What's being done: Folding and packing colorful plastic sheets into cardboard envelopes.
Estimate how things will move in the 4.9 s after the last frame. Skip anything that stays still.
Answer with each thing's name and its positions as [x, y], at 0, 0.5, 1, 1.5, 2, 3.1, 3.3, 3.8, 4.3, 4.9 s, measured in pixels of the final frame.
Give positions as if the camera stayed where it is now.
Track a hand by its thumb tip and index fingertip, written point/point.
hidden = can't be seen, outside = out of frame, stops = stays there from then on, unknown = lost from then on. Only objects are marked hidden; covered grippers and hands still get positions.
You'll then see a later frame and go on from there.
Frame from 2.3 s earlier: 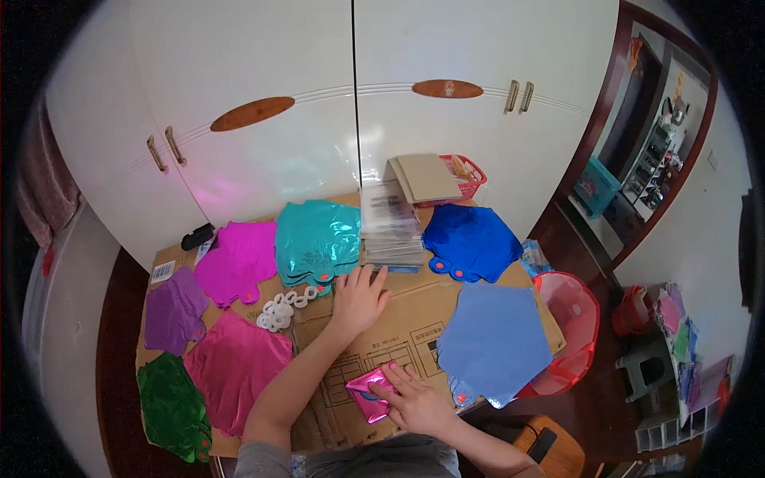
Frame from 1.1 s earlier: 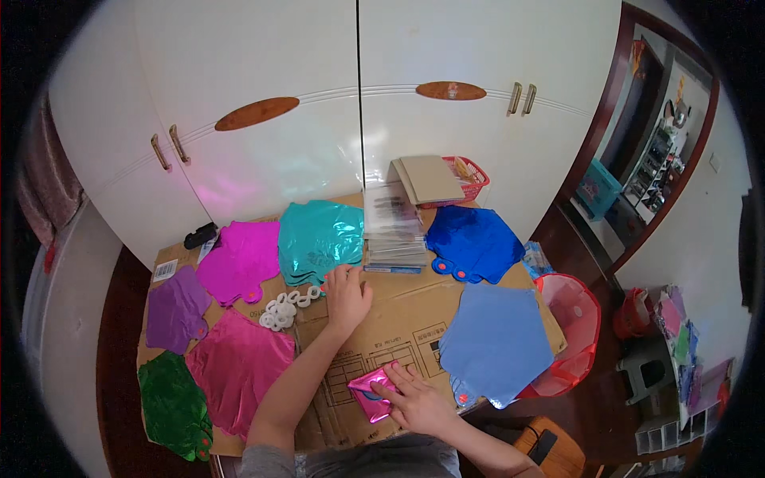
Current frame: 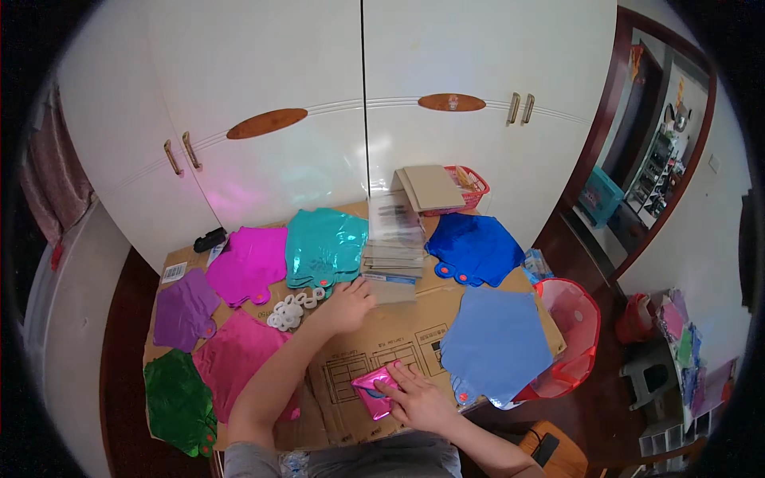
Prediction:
folded pink foil balloon: [378, 392] [398, 432] [371, 370] [367, 364] [373, 372] stops
cardboard backing card with blue flap: [390, 288] [372, 364] [371, 357] stops
left hand: [363, 305]/[369, 298] [322, 395]/[327, 383] [355, 429]/[354, 401] [330, 383]/[326, 372] [360, 394]/[359, 384] [355, 393]/[355, 385] [356, 394]/[355, 387] [357, 398]/[354, 394] [365, 397]/[351, 373] [355, 407]/[343, 377]
right hand: [392, 403]/[380, 381] [413, 438]/[401, 423] [370, 365]/[367, 354] [377, 368]/[374, 354] [380, 391]/[373, 377] [384, 383]/[379, 369] [383, 386]/[373, 366] [394, 379]/[372, 368] [394, 382]/[371, 368] [386, 407]/[373, 370]

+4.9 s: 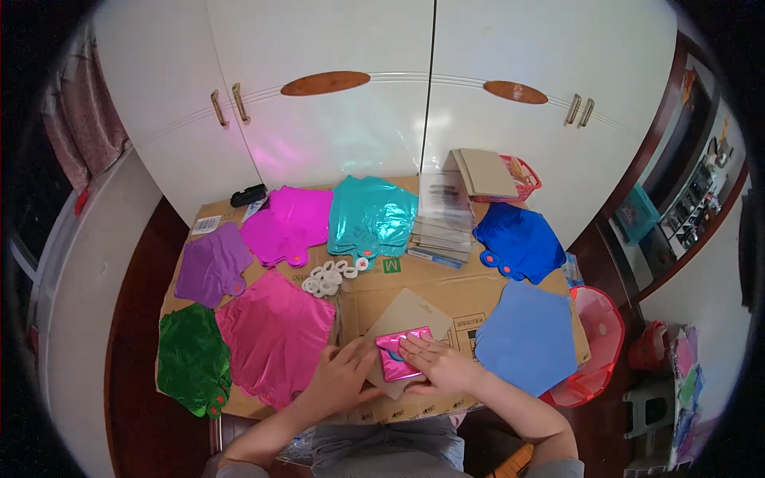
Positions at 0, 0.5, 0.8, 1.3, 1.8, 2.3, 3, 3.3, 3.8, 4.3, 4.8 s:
folded pink foil balloon: [404, 353] [424, 399] [396, 345] [391, 344] [396, 347] [393, 360] stops
cardboard backing card with blue flap: [408, 337] [399, 340] [402, 338] [404, 335] [405, 336] [397, 349] stops
small white ribbon coil: hidden hidden hidden hidden hidden hidden [350, 267] [399, 333] [399, 340] hidden hidden
left hand: [380, 385]/[373, 353] [360, 392]/[365, 383] [360, 393]/[367, 383] [378, 403]/[386, 374] [385, 406]/[398, 377] [399, 423]/[408, 392] [404, 408]/[414, 388] [395, 403]/[412, 388] [395, 404]/[412, 389] [394, 402]/[404, 383] [395, 400]/[399, 381]
right hand: [410, 389]/[404, 349] [437, 411]/[426, 396] [401, 338]/[399, 329] [397, 346]/[397, 327] [401, 341]/[386, 315] [392, 354]/[374, 335] [351, 276]/[350, 272] [412, 339]/[405, 328] [405, 343]/[398, 335] [401, 346]/[398, 344] [379, 343]/[377, 326]

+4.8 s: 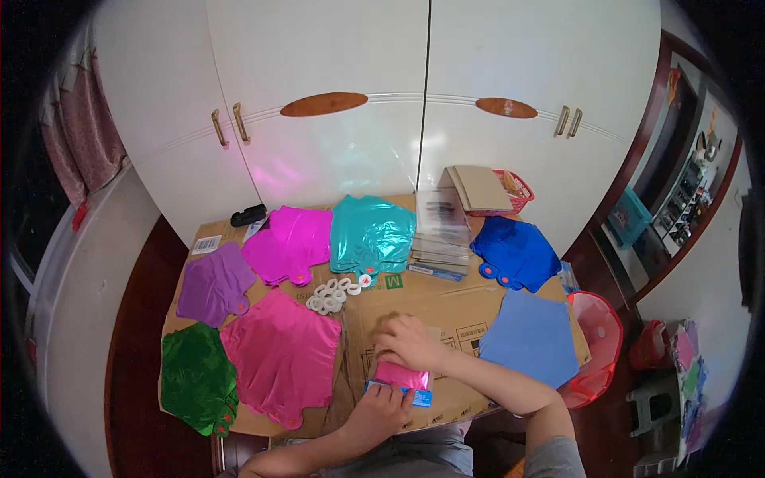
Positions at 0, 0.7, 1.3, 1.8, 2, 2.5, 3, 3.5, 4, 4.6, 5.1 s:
folded pink foil balloon: [402, 374] [403, 370] [388, 358] [392, 367] [394, 370] [396, 372] [407, 377] [411, 377] [414, 383] [411, 367] [415, 360]
cardboard backing card with blue flap: [402, 360] [405, 357] [388, 347] [396, 357] [398, 359] [399, 360] [411, 366] [414, 366] [418, 371] [416, 356] [419, 350]
clear plastic bag: [440, 216] [441, 217] [452, 290] [448, 297] [447, 299] [447, 302] [447, 305] [445, 306] [447, 313] [426, 323] [428, 322]
left hand: [403, 412]/[407, 393] [399, 403]/[407, 385] [386, 389]/[393, 370] [388, 398]/[397, 382] [389, 402]/[398, 387] [390, 404]/[399, 390] [398, 407]/[406, 396] [405, 412]/[411, 397] [408, 415]/[413, 402] [407, 400]/[414, 386] [412, 391]/[418, 381]
right hand: [385, 357]/[383, 340] [475, 267]/[468, 251] [455, 353]/[452, 342] [450, 336]/[451, 332] [449, 337]/[450, 334] [440, 331]/[443, 328] [433, 336]/[431, 328] [433, 342]/[436, 326] [434, 341]/[435, 335] [423, 352]/[419, 346] [414, 347]/[414, 341]

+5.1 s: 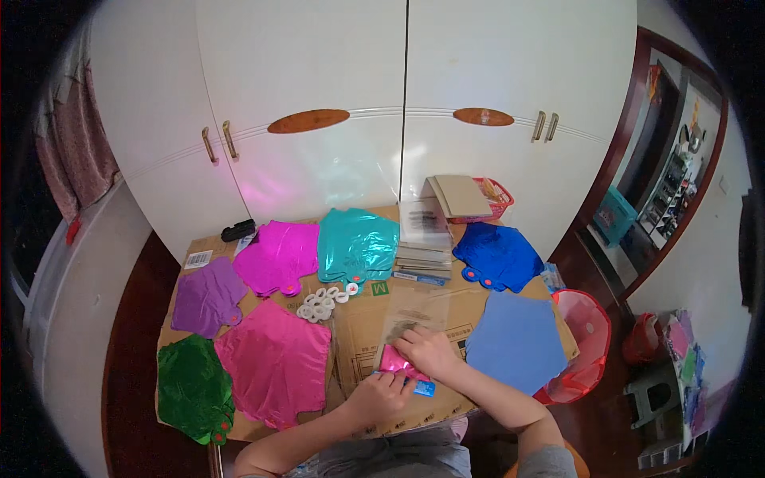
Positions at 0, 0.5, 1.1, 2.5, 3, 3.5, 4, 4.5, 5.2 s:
folded pink foil balloon: [404, 362] [397, 349] [398, 338] [387, 343] [386, 341] [376, 376] [376, 380] [374, 387] [380, 376]
cardboard backing card with blue flap: [408, 353] [403, 336] [399, 327] [386, 328] [384, 327] [387, 360] [387, 364] [388, 371] [387, 363]
clear plastic bag: [415, 325] [405, 329] [400, 324] [386, 323] [384, 323] [387, 360] [388, 363] [389, 366] [389, 357]
left hand: [403, 393]/[408, 383] [399, 379]/[406, 367] [396, 373]/[404, 354] [379, 370]/[376, 362] [376, 370]/[373, 365] [360, 397]/[359, 385] [358, 400]/[359, 389] [356, 401]/[358, 389] [363, 398]/[358, 387]
right hand: [403, 350]/[402, 345] [406, 334]/[404, 322] [421, 365]/[410, 358] [416, 367]/[409, 360] [409, 376]/[420, 340] [443, 330]/[440, 312] [431, 344]/[427, 339] [440, 353]/[429, 345] [429, 343]/[422, 334]

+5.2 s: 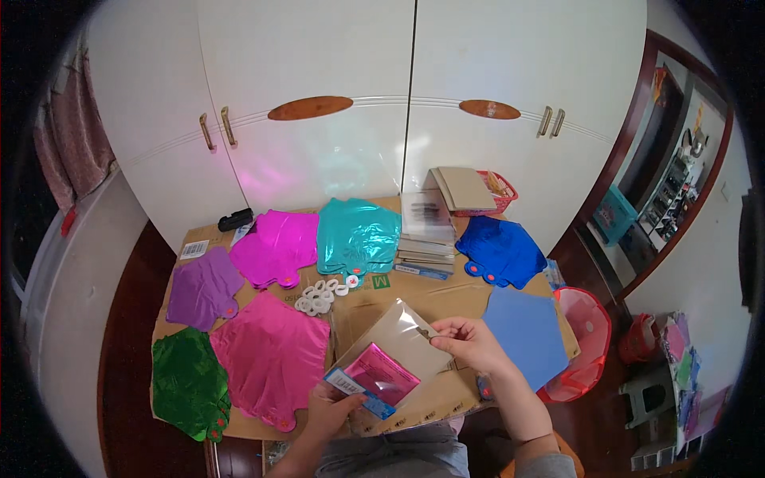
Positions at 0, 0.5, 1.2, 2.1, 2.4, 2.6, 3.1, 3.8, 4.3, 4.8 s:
folded pink foil balloon: [381, 373] [398, 364] [397, 358] stops
thin clear straw: hidden hidden hidden [443, 243] [442, 276] [438, 386] [429, 402] [424, 373] hidden hidden
left hand: [362, 394]/[358, 383] [375, 390]/[383, 369] [378, 315]/[370, 311] [393, 393]/[390, 377] [391, 392]/[388, 386] [392, 390]/[390, 386] [391, 394]/[391, 387] [395, 399]/[394, 392] [401, 406]/[403, 391] [423, 404]/[422, 397]
right hand: [432, 339]/[425, 330] [404, 316]/[401, 311] [394, 313]/[396, 307] [444, 253]/[448, 252] [460, 294]/[456, 285] [459, 409]/[449, 404] [427, 424]/[427, 415] [435, 398]/[426, 380] [440, 386]/[421, 378] [439, 390]/[420, 378]

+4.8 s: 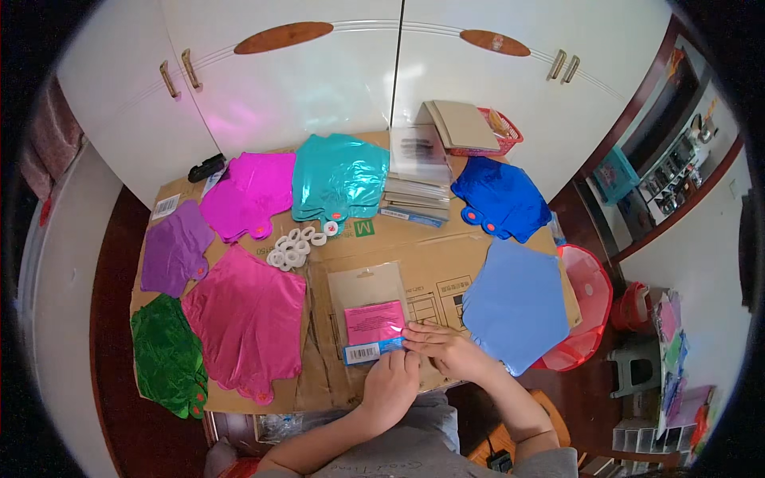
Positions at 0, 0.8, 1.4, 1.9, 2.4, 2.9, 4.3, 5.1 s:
folded pink foil balloon: [375, 323] [375, 323] [370, 353] [370, 354] [374, 363] [553, 286] hidden hidden
cardboard backing card with blue flap: [373, 313] [373, 313] [366, 343] [366, 343] [369, 346] [568, 270] hidden hidden
clear plastic bag: [373, 318] [373, 318] [367, 346] [366, 343] [369, 346] [568, 270] hidden hidden
left hand: [411, 371]/[410, 364] [319, 403]/[310, 395] [345, 400]/[343, 399] [343, 384]/[330, 383] [354, 386]/[346, 381] [353, 374]/[364, 358] [294, 428]/[294, 428] [299, 426]/[298, 421]
right hand: [429, 355]/[408, 343] [418, 381]/[406, 351] [413, 396]/[422, 380] [407, 374]/[418, 350] [409, 376]/[410, 374] [556, 329]/[551, 332] outside [240, 385]/[236, 372]

